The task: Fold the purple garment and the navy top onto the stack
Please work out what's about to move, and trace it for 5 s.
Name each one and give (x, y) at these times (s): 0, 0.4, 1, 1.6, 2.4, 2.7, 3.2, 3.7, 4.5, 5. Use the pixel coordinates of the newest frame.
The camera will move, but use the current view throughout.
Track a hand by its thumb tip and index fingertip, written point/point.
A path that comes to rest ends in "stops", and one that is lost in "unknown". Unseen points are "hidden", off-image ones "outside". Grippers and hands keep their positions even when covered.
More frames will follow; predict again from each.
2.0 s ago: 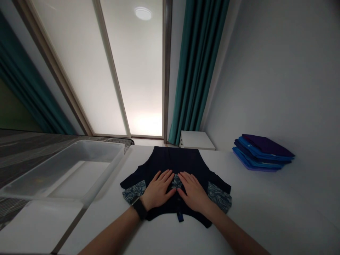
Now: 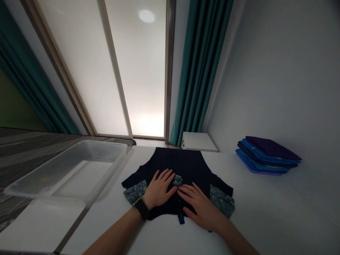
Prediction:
left hand: (175, 188)/(176, 175) (175, 189)/(176, 175) (174, 192)/(174, 193) stops
right hand: (186, 208)/(176, 194) (189, 200)/(182, 199) (191, 200)/(181, 200) (186, 196)/(179, 199) (182, 199)/(180, 203) (179, 198)/(177, 201) (191, 206)/(179, 206) (182, 205)/(177, 205) (183, 203)/(177, 202) (187, 216)/(180, 215)

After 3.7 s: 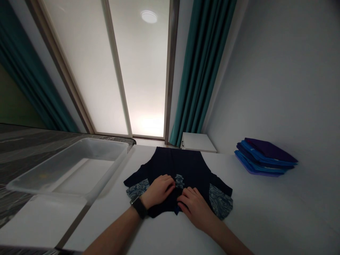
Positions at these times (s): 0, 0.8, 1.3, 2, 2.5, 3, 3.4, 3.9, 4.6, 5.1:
left hand: (174, 186)/(174, 189) (174, 186)/(174, 189) (174, 185)/(174, 189) (175, 188)/(174, 191) (180, 197)/(180, 183) (171, 179)/(171, 167) (166, 164)/(164, 156) (163, 162)/(160, 154) (162, 153)/(158, 147) (161, 154)/(157, 148)
right hand: (182, 203)/(178, 203) (183, 201)/(177, 200) (187, 213)/(180, 213) (184, 208)/(178, 201) (186, 210)/(181, 192) (191, 187)/(188, 177) (187, 169)/(188, 161) (191, 169)/(193, 161) (192, 159)/(196, 153) (194, 160)/(200, 155)

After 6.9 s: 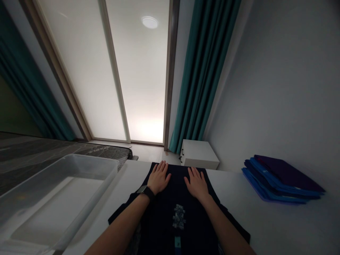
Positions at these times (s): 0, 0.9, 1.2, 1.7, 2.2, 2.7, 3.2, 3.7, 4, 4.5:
left hand: (169, 174)/(167, 164) (168, 175)/(167, 165) (173, 182)/(171, 171) (175, 191)/(174, 178) (158, 205)/(161, 187) (132, 197)/(136, 191) (128, 201)/(132, 195) (131, 195)/(133, 192) (132, 196)/(132, 197) (132, 200)/(138, 199)
right hand: (186, 177)/(189, 168) (190, 178)/(194, 169) (184, 181)/(188, 172) (183, 186)/(187, 175) (167, 207)/(169, 190) (166, 209)/(168, 193) outside outside outside outside/(123, 253)

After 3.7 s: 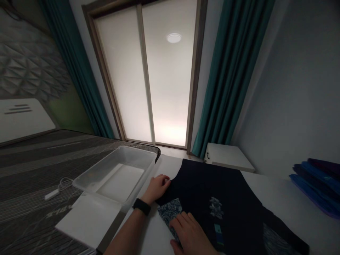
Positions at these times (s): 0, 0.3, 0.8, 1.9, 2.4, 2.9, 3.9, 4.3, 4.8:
left hand: (169, 181)/(170, 180) (170, 182)/(170, 183) (171, 184)/(175, 185) (171, 184)/(175, 183) (174, 183)/(176, 181) (172, 177)/(177, 172) (173, 177)/(178, 173) (175, 178)/(178, 174) (178, 176)/(177, 179)
right hand: (174, 241)/(171, 229) (178, 233)/(171, 229) (178, 238)/(168, 224) (195, 216)/(188, 197) (190, 201)/(189, 211) (200, 206)/(200, 214) (195, 183)/(195, 184) (199, 180)/(196, 176) (200, 182)/(196, 176)

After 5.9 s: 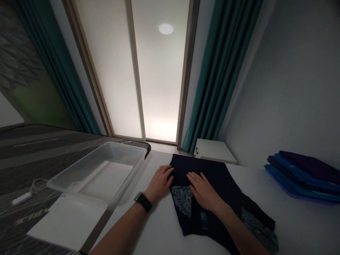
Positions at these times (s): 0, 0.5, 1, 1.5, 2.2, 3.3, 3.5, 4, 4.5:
left hand: (172, 177)/(176, 170) (192, 217)/(190, 186) (187, 206)/(188, 183) (178, 184)/(180, 171) (177, 190)/(176, 174) (175, 185)/(174, 172) (183, 192)/(183, 177) (198, 226)/(194, 190) (191, 219)/(192, 191)
right hand: (190, 186)/(185, 176) (195, 192)/(192, 181) (199, 195)/(188, 189) (199, 193)/(191, 193) (179, 228)/(176, 200) (183, 215)/(180, 195) (195, 197)/(188, 189) (198, 196)/(192, 191) (196, 190)/(190, 187)

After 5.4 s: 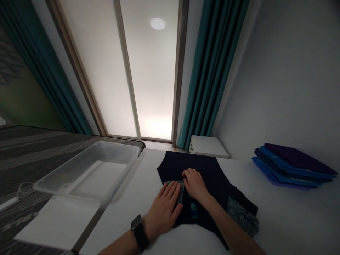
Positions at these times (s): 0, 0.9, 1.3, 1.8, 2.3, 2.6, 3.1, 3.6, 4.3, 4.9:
left hand: (182, 206)/(183, 185) (167, 184)/(164, 171) (173, 191)/(174, 175) (179, 203)/(182, 184) (179, 202)/(182, 184) (179, 201)/(184, 184) (226, 215)/(225, 205) (238, 226)/(240, 214) (246, 242)/(241, 232) (234, 224)/(234, 226)
right hand: (186, 179)/(182, 178) (169, 216)/(172, 192) (181, 198)/(176, 187) (186, 197)/(183, 183) (186, 197)/(182, 183) (192, 195)/(187, 182) (227, 196)/(217, 186) (237, 193)/(231, 183) (245, 195)/(238, 188) (249, 192)/(243, 185)

